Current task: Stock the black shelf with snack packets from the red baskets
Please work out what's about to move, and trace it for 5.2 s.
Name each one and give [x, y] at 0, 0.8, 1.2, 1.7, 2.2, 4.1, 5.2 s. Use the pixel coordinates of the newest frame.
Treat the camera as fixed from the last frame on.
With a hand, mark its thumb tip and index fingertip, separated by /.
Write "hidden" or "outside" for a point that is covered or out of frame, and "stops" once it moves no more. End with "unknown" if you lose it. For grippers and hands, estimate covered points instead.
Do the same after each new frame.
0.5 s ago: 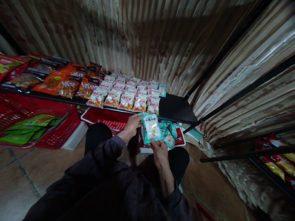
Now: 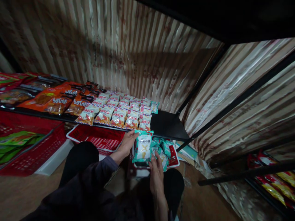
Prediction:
teal and white snack packet: [143, 147] [163, 126] [163, 121] [163, 117] [162, 111] [155, 109] [155, 111]
left hand: [143, 133]/[140, 135] [163, 114]/[159, 117] [160, 121]/[158, 116] [160, 118]/[157, 112] [160, 114]/[157, 108] [159, 111]/[157, 110] [161, 118]/[161, 118]
right hand: [153, 157]/[155, 151] [167, 132]/[168, 128] [166, 126]/[167, 124] [166, 122]/[165, 121] [163, 117]/[163, 116] [158, 107]/[157, 107] [160, 113]/[157, 115]

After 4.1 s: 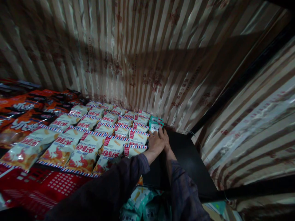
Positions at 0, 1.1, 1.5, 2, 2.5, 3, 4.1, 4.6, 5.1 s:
teal and white snack packet: hidden hidden hidden hidden hidden hidden [174, 201] [179, 183] [181, 190]
left hand: [161, 136]/[159, 132] [163, 163]/[164, 159] unknown
right hand: [160, 127]/[160, 126] [161, 148]/[156, 147] unknown

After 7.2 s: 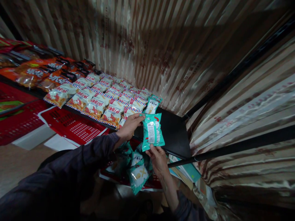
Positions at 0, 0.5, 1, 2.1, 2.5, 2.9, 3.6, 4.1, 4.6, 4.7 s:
teal and white snack packet: [152, 131] [150, 132] [150, 131] [148, 133] [153, 134] [156, 132] [156, 129] stops
left hand: [149, 116]/[146, 119] [148, 113]/[141, 120] [147, 115]/[143, 119] [148, 116]/[144, 121] [150, 120]/[147, 123] [152, 121]/[149, 123] [151, 119]/[148, 119] stops
right hand: [151, 145]/[152, 147] [147, 146]/[147, 148] [161, 141]/[159, 143] [163, 141]/[162, 146] [168, 140]/[167, 146] [169, 139]/[167, 144] [166, 138]/[167, 137] [169, 137]/[170, 137] [169, 137]/[171, 136] [169, 138]/[169, 136]

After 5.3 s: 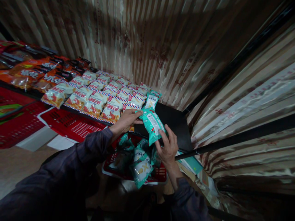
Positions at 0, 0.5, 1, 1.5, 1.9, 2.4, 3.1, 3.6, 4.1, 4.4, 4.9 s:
teal and white snack packet: [153, 125] [153, 125] [154, 129] [153, 128] [151, 128] [151, 128] [150, 124] [150, 128] [154, 131] [159, 130] [162, 129]
left hand: [147, 111]/[145, 115] [149, 112]/[145, 119] [149, 115]/[146, 118] [149, 116]/[144, 115] [148, 116]/[143, 114] [148, 113]/[144, 113] [150, 118]/[146, 113] [152, 119]/[149, 116] [156, 126]/[153, 121] [157, 134]/[153, 130] [155, 140]/[155, 137]
right hand: [158, 139]/[157, 130] [165, 138]/[161, 133] [166, 134]/[163, 143] [162, 134]/[160, 136] [163, 135]/[159, 138] [161, 135]/[162, 137] [157, 136]/[156, 138] [159, 134]/[158, 129] [158, 133]/[157, 130] [164, 131]/[161, 129] [168, 129]/[165, 131]

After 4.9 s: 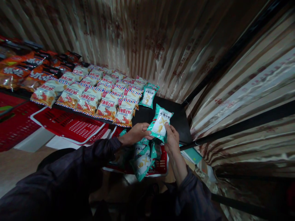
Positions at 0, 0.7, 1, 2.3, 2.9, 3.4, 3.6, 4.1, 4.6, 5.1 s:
teal and white snack packet: [160, 123] [156, 114] [159, 118] [154, 116] [148, 103] [146, 102] stops
left hand: [154, 134]/[153, 131] [150, 126]/[148, 122] [150, 128]/[150, 125] [149, 126]/[149, 122] [145, 120]/[144, 109] stops
right hand: [166, 123]/[164, 125] [158, 127]/[160, 126] [167, 123]/[165, 122] [156, 125]/[158, 120] [151, 112]/[154, 108] [148, 110]/[150, 107] stops

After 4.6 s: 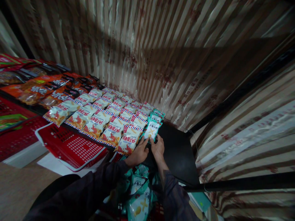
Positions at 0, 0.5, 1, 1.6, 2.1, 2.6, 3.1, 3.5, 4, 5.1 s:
teal and white snack packet: [152, 130] [151, 129] [152, 132] [152, 141] stops
teal and white snack packet: [139, 206] [139, 206] [139, 206] [140, 203] [138, 201] [140, 186] [153, 195] [149, 208] [149, 182] [145, 179]
left hand: [146, 149]/[150, 138] [147, 149]/[150, 138] [147, 151]/[151, 142] [137, 215]/[143, 198] [130, 206]/[137, 193] [124, 201]/[127, 186] [145, 198]/[145, 182] [149, 195]/[142, 192] [143, 169]/[137, 175] [138, 164]/[131, 172]
right hand: [151, 138]/[156, 134] [152, 138]/[156, 133] [153, 146]/[157, 139] [149, 201]/[149, 190] [149, 201]/[151, 187] unknown

